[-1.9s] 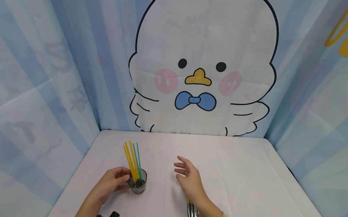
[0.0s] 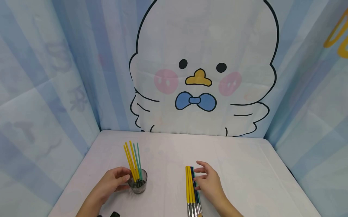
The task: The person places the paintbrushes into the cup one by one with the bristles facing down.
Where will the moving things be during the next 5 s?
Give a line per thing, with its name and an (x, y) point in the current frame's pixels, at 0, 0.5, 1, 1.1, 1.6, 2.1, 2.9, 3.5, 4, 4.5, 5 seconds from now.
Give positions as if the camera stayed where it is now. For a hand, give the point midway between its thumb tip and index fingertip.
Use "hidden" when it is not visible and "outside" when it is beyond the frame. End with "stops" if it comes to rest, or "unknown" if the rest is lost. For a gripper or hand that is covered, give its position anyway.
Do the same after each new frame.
right hand: (196, 168) (199, 170) (201, 173) (202, 173) (200, 177) (199, 180) (200, 181) (200, 181) (200, 181) (200, 180) (196, 176)

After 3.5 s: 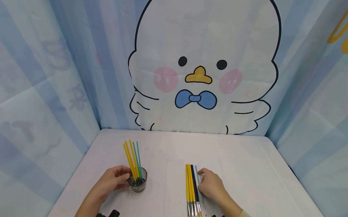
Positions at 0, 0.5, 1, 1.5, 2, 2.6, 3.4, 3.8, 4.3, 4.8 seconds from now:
thin teal paintbrush: (201, 189) (202, 189) (202, 189) (197, 184) (190, 177) (185, 171) (177, 167) (173, 164) (169, 161) (160, 160)
right hand: (201, 179) (200, 179) (200, 179) (196, 175) (190, 167) (186, 160) (179, 158) (176, 156) (171, 153) (162, 151)

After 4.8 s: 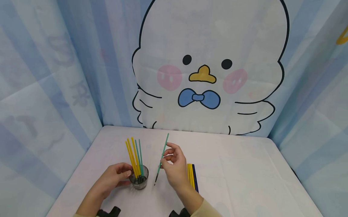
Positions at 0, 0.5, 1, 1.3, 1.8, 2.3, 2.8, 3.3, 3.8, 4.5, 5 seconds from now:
thin teal paintbrush: (162, 159) (153, 154) (150, 156) (148, 159) (147, 162) stops
right hand: (165, 151) (158, 146) (154, 148) (151, 150) (148, 154) (150, 158) (157, 158) (165, 158) (176, 160) (187, 162) (193, 165)

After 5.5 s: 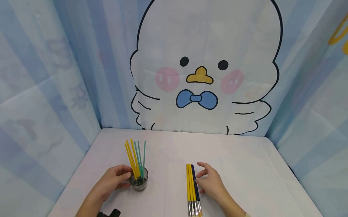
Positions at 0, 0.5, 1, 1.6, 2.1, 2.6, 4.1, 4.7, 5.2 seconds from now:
dark navy paintbrush: (197, 190) (197, 190) (197, 190) (200, 190) (200, 192) (202, 191) (179, 170) (168, 165) (161, 160)
right hand: (197, 170) (198, 176) (198, 178) (199, 179) (199, 179) (200, 179) (181, 159) (172, 156) (165, 152)

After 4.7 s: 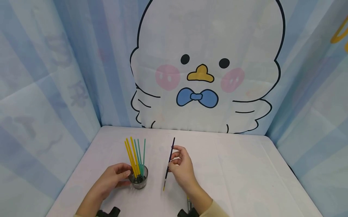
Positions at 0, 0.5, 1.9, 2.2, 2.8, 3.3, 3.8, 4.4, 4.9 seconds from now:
dark navy paintbrush: (169, 164) (162, 159) (149, 162) stops
right hand: (172, 155) (165, 150) (152, 154) (152, 155) (157, 158) (162, 160) (168, 161) (176, 163) (184, 165)

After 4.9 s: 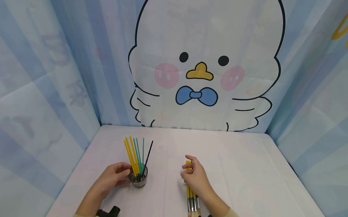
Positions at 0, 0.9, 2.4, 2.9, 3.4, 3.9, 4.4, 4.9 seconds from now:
dark navy paintbrush: (197, 195) (197, 195) (196, 189) (198, 188) (198, 188) (198, 185) (193, 179) (184, 173)
right hand: (184, 163) (194, 167) (197, 176) (198, 176) (197, 176) (196, 175) (191, 169) (184, 162)

